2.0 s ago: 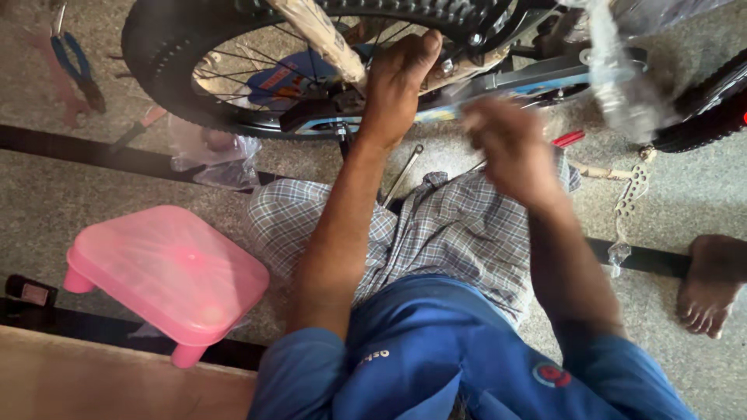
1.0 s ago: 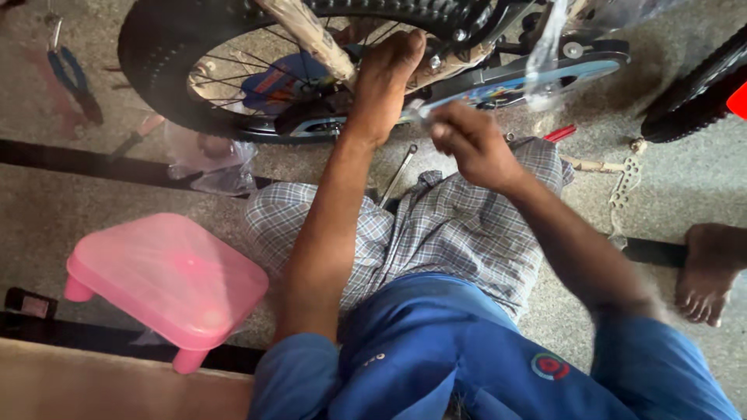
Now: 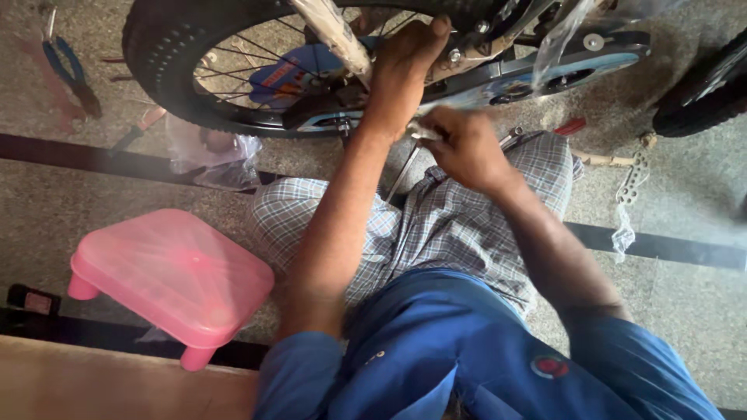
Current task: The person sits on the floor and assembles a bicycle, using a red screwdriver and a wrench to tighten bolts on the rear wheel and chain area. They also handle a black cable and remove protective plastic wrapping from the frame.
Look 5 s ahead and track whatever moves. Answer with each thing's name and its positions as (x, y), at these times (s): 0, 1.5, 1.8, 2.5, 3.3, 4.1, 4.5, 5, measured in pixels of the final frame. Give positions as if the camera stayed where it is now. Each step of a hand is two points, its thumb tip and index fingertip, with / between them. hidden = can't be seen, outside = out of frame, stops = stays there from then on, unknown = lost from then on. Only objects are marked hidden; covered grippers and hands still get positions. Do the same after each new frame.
small silver open-ended wrench: (425, 133) (434, 136) (432, 135) (450, 71) (460, 63) (461, 59) (452, 53) (458, 61)
left hand: (442, 24)/(433, 59) (431, 18)/(437, 40) (433, 16)/(438, 39) (434, 18)/(433, 47) (434, 21)/(432, 55) (441, 19)/(447, 44) stops
right hand: (432, 119)/(432, 116) (444, 126)/(450, 139) (443, 127)/(445, 136) (442, 128)/(438, 124) (462, 105)/(452, 110) (464, 55)/(479, 41) (466, 62)/(482, 50) (460, 60)/(476, 58)

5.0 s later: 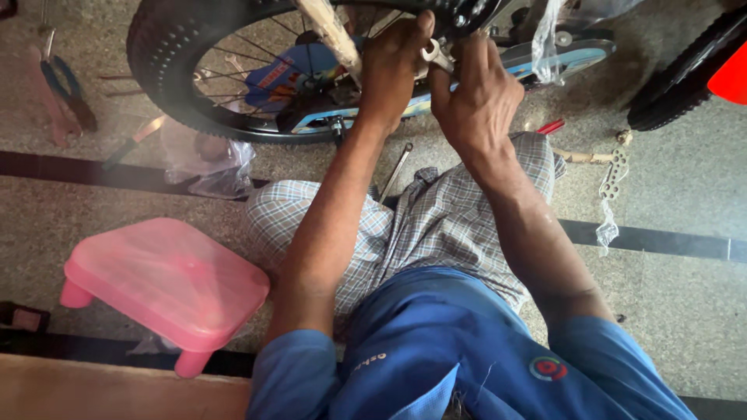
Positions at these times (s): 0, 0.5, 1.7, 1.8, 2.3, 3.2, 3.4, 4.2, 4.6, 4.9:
small silver open-ended wrench: (441, 60) (444, 50) (434, 148) (436, 145) (472, 65) (474, 47) (478, 47) (437, 66) (461, 119) (465, 135)
child's bicycle with blue chain guard: (382, 51) (380, 55) (352, 46) (353, 45) (377, 44) (381, 41) (384, 40) (383, 46) (376, 40) (372, 30)
left hand: (423, 20)/(431, 44) (423, 22)/(429, 48) (434, 42)/(415, 44) (429, 40)/(418, 43) (424, 12)/(418, 50) (427, 17)/(428, 58) (432, 17)/(428, 60) (425, 20)/(421, 51) (455, 50)/(431, 43) (451, 54)/(419, 63)
right hand: (443, 59)/(459, 56) (440, 51)/(451, 67) (429, 152)/(438, 148) (434, 151)/(437, 139) (487, 73)/(484, 65) (489, 52)/(494, 53) (490, 55)/(497, 53) (443, 84)/(422, 94) (463, 130)/(451, 139) (464, 144)/(454, 151)

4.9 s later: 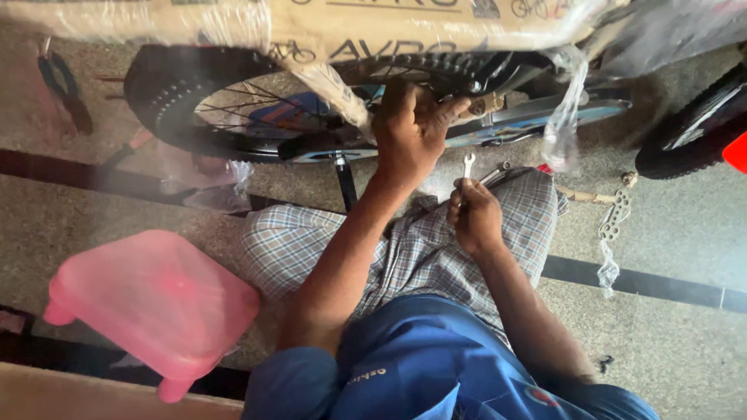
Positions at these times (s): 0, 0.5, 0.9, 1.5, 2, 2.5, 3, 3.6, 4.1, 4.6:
small silver open-ended wrench: (468, 170) (447, 176) (465, 159) (454, 171) (447, 179) (421, 153) (454, 158) (447, 140) (437, 134) (413, 156)
child's bicycle with blue chain guard: (388, 72) (372, 76) (379, 80) (392, 83) (378, 88) (395, 71) (381, 86) (390, 90) (387, 90) (369, 86)
left hand: (462, 102)/(430, 106) (471, 107)/(445, 99) (472, 95)/(452, 86) (455, 85)/(434, 77) (331, 113)/(327, 87) (327, 74)/(360, 61) (325, 72)/(360, 68) (333, 78)/(373, 66) (327, 80)/(365, 69) (305, 110)/(339, 96)
right hand: (467, 180)/(457, 185) (448, 175)/(439, 183) (464, 170)/(459, 173) (522, 158)/(516, 155) (439, 163)/(434, 154) (409, 154)/(410, 145) (441, 144)/(444, 126) (458, 133)/(457, 85) (451, 124)/(442, 81) (429, 152)/(415, 106)

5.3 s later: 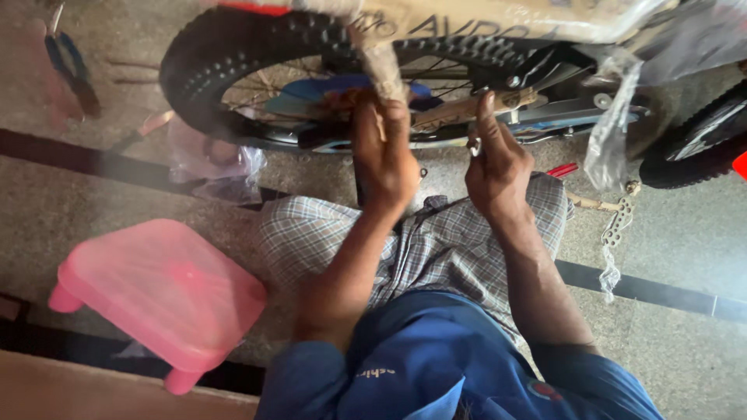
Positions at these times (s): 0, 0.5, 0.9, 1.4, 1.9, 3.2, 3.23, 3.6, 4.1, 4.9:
small silver open-ended wrench: (476, 147) (509, 150) (492, 134) (495, 110) (495, 110) (529, 160) (561, 150) (582, 110) (580, 101) (614, 114)
child's bicycle with blue chain guard: (411, 75) (411, 81) (426, 81) (446, 83) (442, 83) (437, 81) stops
left hand: (391, 117)/(396, 92) (457, 91)/(462, 92) (466, 58)/(473, 53) (480, 69)/(486, 76) (482, 73)/(490, 78) (480, 68)/(487, 69) (479, 68)/(487, 70) (480, 70)/(488, 74) (478, 69)/(482, 65) (477, 66)/(478, 62)
right hand: (489, 142)/(488, 95) (491, 135)/(495, 104) (489, 147)/(476, 151) (495, 120)/(473, 120) (490, 119)/(473, 128) (548, 173)/(542, 155) (567, 172)/(561, 151) (567, 138)/(557, 132) (577, 123)/(563, 122) (594, 133)/(583, 129)

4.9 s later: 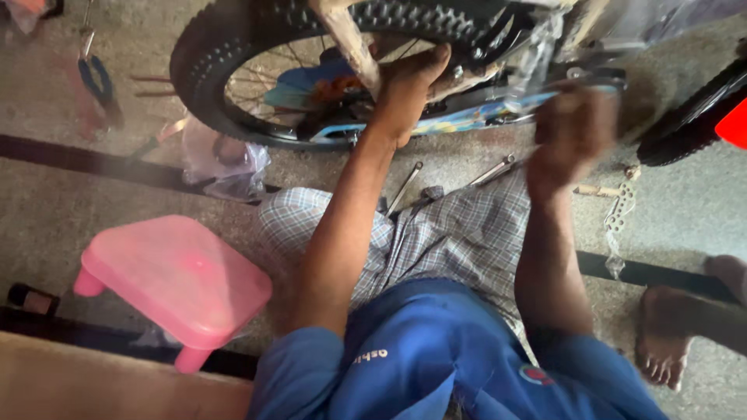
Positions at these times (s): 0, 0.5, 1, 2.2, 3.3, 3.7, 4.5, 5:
small silver open-ended wrench: (574, 82) (567, 80) (472, 85) (517, 92) (460, 111) (433, 166) (424, 178) (435, 171)
left hand: (441, 47)/(447, 46) (440, 51)/(448, 47) (441, 50)/(450, 46) (441, 50)/(448, 48) (450, 62)/(451, 82) (466, 72)/(446, 77) (456, 72)/(442, 74) (425, 70)/(428, 82)
right hand: (557, 102)/(547, 100) (559, 99)/(535, 94) (482, 99)/(474, 107) (523, 111)/(512, 105) (459, 124)/(444, 134) (430, 162)/(425, 171) (428, 181)/(419, 189) (441, 177)/(436, 178)

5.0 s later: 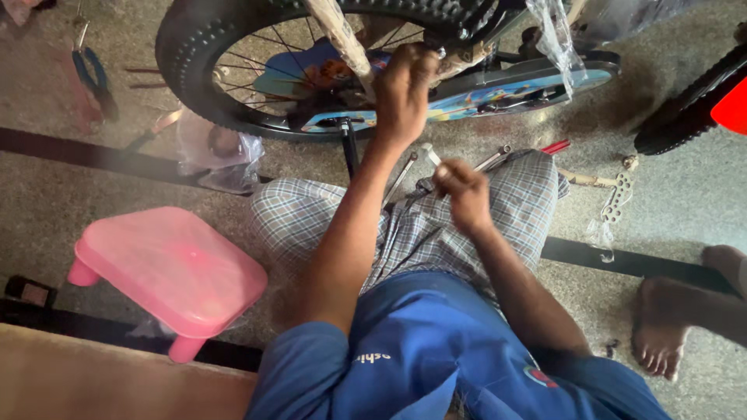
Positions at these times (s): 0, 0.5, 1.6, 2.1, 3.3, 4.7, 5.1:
small silver open-ended wrench: (434, 160) (468, 52) (472, 40) (467, 50) (465, 97) (480, 101) (436, 168)
left hand: (425, 55)/(428, 68) (429, 28)/(435, 23) (436, 19)/(453, 36) (433, 26)/(432, 40) (437, 32)/(436, 55) (428, 33)/(416, 66) (438, 98)/(416, 61)
right hand: (440, 166)/(435, 168) (482, 61)/(484, 54) (490, 42)/(498, 40) (479, 54)/(497, 50) (482, 86)/(476, 111) (484, 110)/(488, 121) (434, 169)/(436, 161)

